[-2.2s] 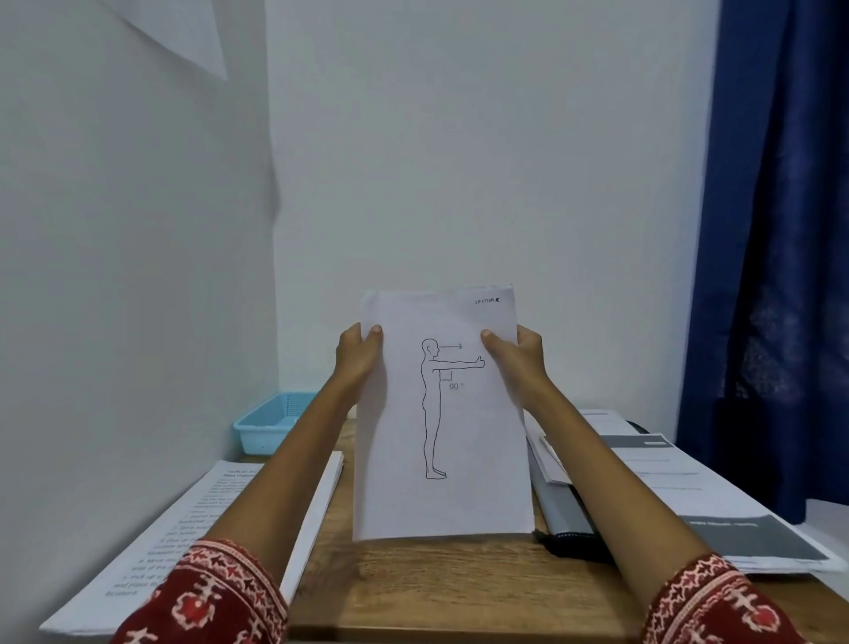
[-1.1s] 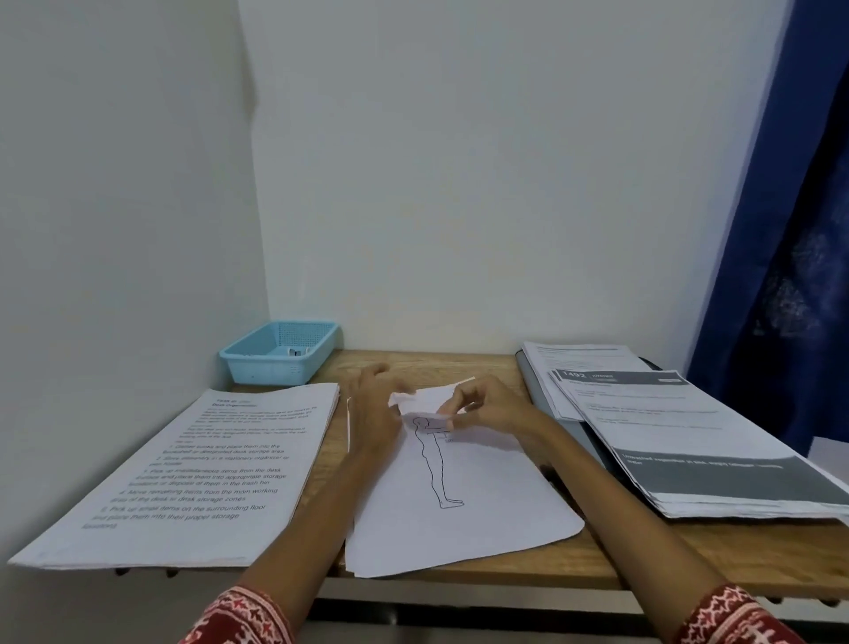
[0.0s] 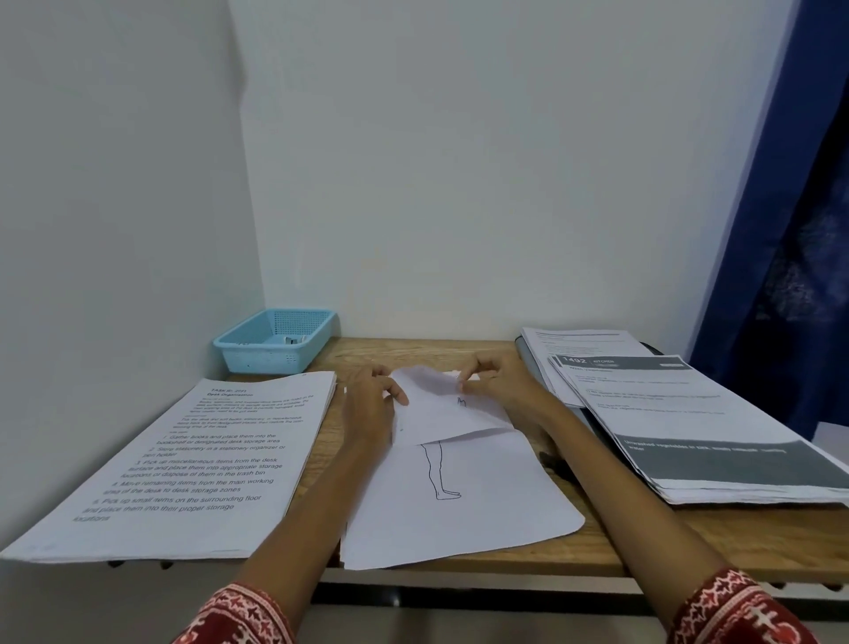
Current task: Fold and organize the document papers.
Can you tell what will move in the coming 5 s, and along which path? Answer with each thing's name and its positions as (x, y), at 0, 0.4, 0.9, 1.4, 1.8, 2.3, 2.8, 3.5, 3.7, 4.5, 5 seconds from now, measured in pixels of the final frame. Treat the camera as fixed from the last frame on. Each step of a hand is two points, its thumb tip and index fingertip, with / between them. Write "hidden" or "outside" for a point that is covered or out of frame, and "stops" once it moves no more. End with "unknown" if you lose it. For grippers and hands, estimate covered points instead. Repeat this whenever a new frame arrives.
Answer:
stack of figure drawing papers: (454, 478) (453, 482) (454, 479) (456, 476) (434, 469) (441, 473) (459, 511) (492, 452) (488, 455) (454, 484) (457, 490)
single figure drawing sheet: hidden hidden hidden (454, 362) (533, 288) (544, 278) (446, 448) (433, 523) (429, 527) (433, 498) (429, 521)
left hand: (376, 410)/(403, 402) (397, 391)/(401, 374) (393, 398)/(409, 393) (390, 392)/(399, 384) (395, 368)/(391, 335) (395, 358)/(388, 356) (375, 338)/(367, 323) (398, 394)/(414, 393) (417, 409)/(417, 396) (413, 369)/(411, 367) (408, 399)/(417, 387)
right hand: (458, 392)/(462, 387) (452, 423)/(452, 421) (478, 401)/(493, 395) (493, 373)/(495, 369) (623, 243)/(621, 243) (649, 225)/(648, 223) (476, 356)/(481, 355) (490, 387)/(486, 379) (468, 391)/(480, 386) (463, 398)/(467, 386) (479, 397)/(489, 391)

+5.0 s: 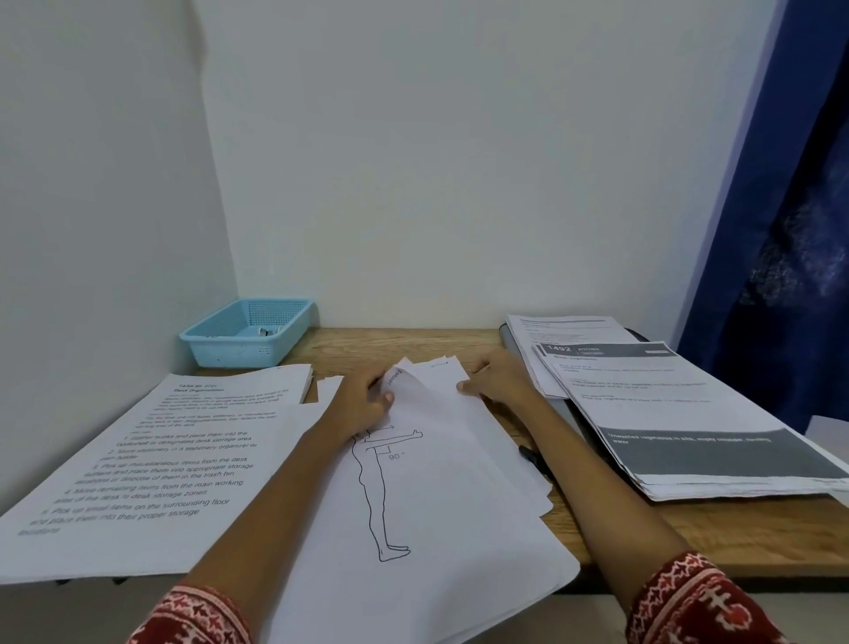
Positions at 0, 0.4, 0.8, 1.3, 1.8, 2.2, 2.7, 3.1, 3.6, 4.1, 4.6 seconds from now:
stack of figure drawing papers: (438, 485) (438, 483) (431, 485) (430, 477) (430, 490) (427, 491) (434, 425) (413, 295) (404, 302) (359, 279) (419, 305)
single figure drawing sheet: (409, 518) (409, 517) (409, 518) (410, 517) (412, 514) (416, 504) (435, 431) (413, 307) (404, 301) (358, 279) (419, 305)
left hand: (386, 392)/(395, 380) (375, 387)/(387, 383) (383, 397)/(386, 394) (372, 394)/(365, 372) (366, 400)/(380, 369) (389, 380)/(388, 371) (375, 348)/(317, 332) (352, 219)/(345, 222) (362, 256)/(349, 258) (315, 300)/(291, 324) (294, 305)/(272, 299)
right hand: (460, 389)/(471, 382) (468, 386)/(471, 379) (440, 394)/(451, 397) (464, 392)/(469, 378) (460, 403)/(452, 400) (445, 355)/(447, 372) (468, 366)/(473, 353) (453, 257)/(453, 245) (446, 272)/(457, 269) (464, 306)/(464, 318) (484, 324)/(489, 303)

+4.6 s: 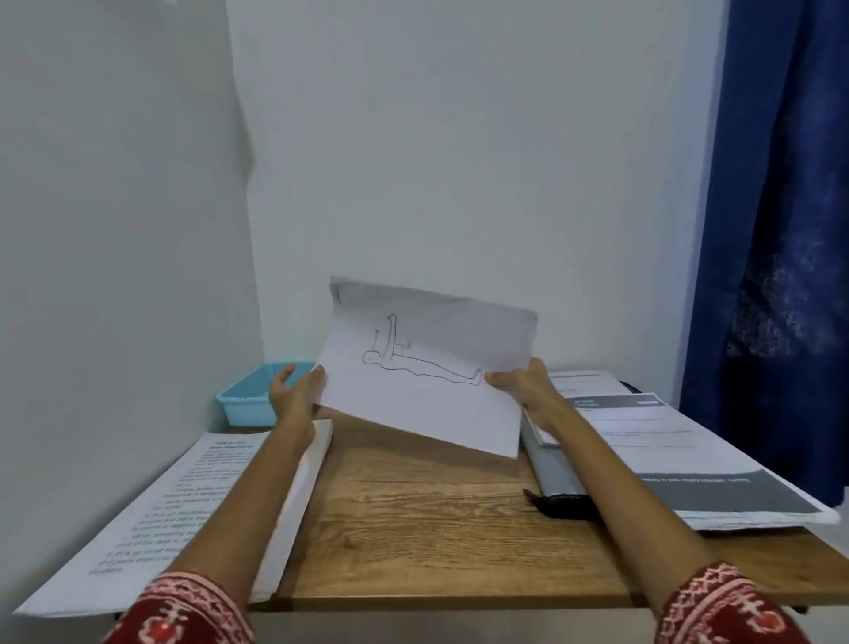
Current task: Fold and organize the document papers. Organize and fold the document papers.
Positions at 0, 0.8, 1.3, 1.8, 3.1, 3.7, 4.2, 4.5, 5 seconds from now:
stack of figure drawing papers: (427, 365) (429, 368) (417, 396) (399, 410) (378, 396) stops
single figure drawing sheet: (427, 365) (430, 368) (418, 396) (399, 413) (402, 423) (402, 423) hidden hidden hidden
stack of gray-banded printed documents: (670, 458) (670, 458) (670, 458) (670, 458) (654, 464) (642, 419) (474, 355) (458, 363) (449, 377)
left hand: (321, 368)/(301, 363) (363, 397)/(346, 390) (373, 414)/(365, 390) (362, 416)/(364, 407) (535, 421)/(544, 431) (561, 398)/(570, 389) (412, 306)/(410, 307) (390, 320)/(398, 316) (381, 328)/(389, 331)
right hand: (483, 380)/(487, 361) (489, 384)/(495, 371) (448, 405)/(464, 393) (445, 420)/(447, 414) (670, 426)/(696, 426) (695, 368)/(703, 382) (531, 304)/(544, 306) (501, 328)/(501, 323) (491, 348)/(489, 343)

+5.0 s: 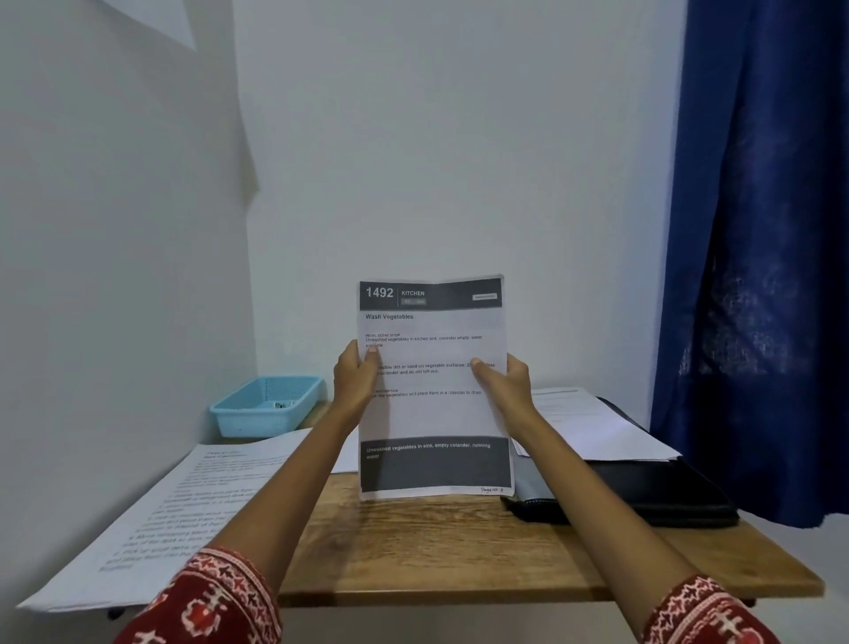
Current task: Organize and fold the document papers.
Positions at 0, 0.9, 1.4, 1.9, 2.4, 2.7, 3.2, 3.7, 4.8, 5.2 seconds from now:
stack of gray-banded printed documents: (432, 388) (406, 461) (413, 470) stops
left hand: (371, 342)/(378, 345) (350, 448)/(333, 411) (374, 444)/(375, 425) (396, 444)/(398, 444) (406, 433)/(398, 446) (411, 443)/(391, 449) (407, 450)/(397, 430) (412, 433)/(396, 445) (406, 450)/(412, 439) (406, 448)/(413, 442)
right hand: (472, 362)/(471, 357) (462, 436)/(464, 432) (439, 425)/(436, 428) (457, 451)/(471, 443) (439, 430)/(441, 428) (422, 425)/(419, 430) (456, 441)/(459, 431) (418, 434)/(414, 443) (425, 434)/(420, 438) (461, 453)/(469, 444)

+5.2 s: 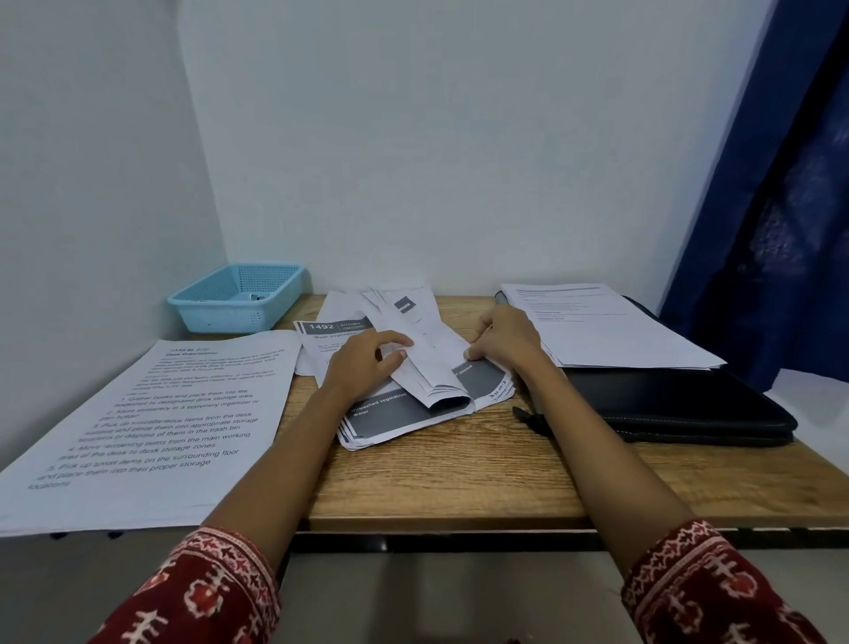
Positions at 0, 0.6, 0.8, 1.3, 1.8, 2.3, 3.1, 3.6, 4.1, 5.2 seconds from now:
stack of gray-banded printed documents: (414, 378) (413, 380) (414, 380) (412, 378) (407, 378) (403, 384) (433, 400) (433, 400) (466, 401) (443, 391)
gray-banded sheet numbered 2701: hidden hidden hidden hidden (439, 327) (483, 286) (450, 238) (384, 329) (384, 349) (380, 347)
left hand: (403, 350)/(411, 343) (393, 340)/(408, 339) (416, 335)/(412, 350) (412, 346)/(406, 353) (405, 344)/(398, 349) (398, 328)/(395, 336) (420, 257)/(374, 217) (419, 354)/(478, 328) (465, 370)/(437, 367) (452, 376)/(431, 335)
right hand: (467, 357)/(477, 346) (431, 335)/(424, 341) (428, 346)/(424, 342) (468, 356)/(476, 349) (479, 325)/(477, 328) (571, 266)/(556, 260) (548, 230)/(535, 221) (467, 293)/(472, 313) (492, 341)/(506, 335) (480, 365)/(490, 362)

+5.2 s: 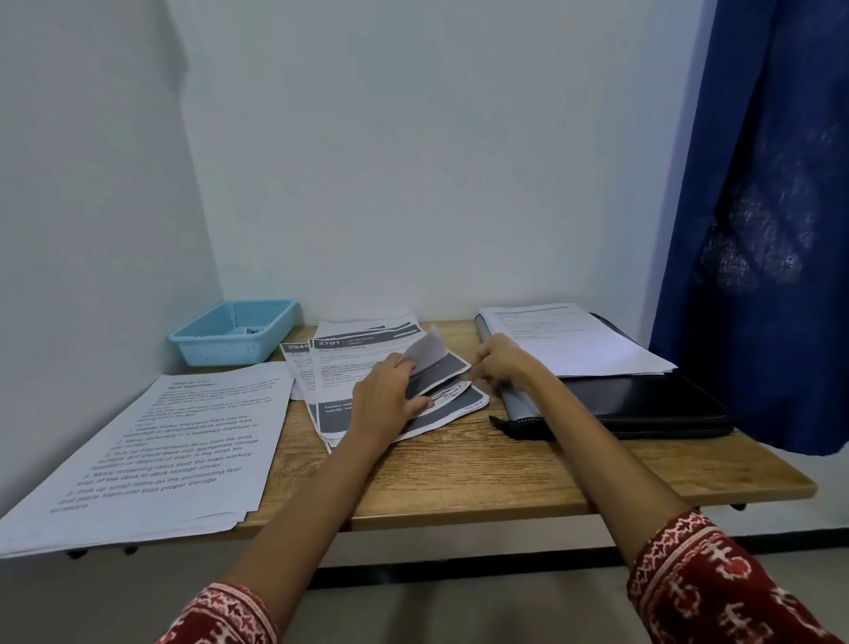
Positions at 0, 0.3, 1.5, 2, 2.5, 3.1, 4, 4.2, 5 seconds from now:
stack of gray-banded printed documents: (424, 402) (428, 403) (397, 396) (399, 401) (412, 409) (417, 413) (419, 410) (421, 410) (413, 411)
gray-banded sheet numbered 2701: (369, 369) (366, 370) (352, 373) (346, 303) (358, 338) (367, 360) (364, 364) stops
gray-banded printed sheet: hidden hidden (459, 368) (461, 261) (420, 339) hidden hidden hidden hidden
left hand: (434, 391)/(415, 356) (426, 385)/(411, 355) (412, 372)/(395, 362) (335, 329)/(344, 305) (397, 375)/(407, 341) (429, 396)/(415, 379) (427, 394)/(410, 371) stops
right hand: (461, 381)/(469, 377) (475, 387)/(481, 383) (503, 345)/(498, 351) (544, 271)/(527, 261) (434, 313)/(424, 327) (457, 356)/(459, 364) (481, 384)/(478, 379) (480, 381)/(483, 374) (484, 365)/(491, 353)

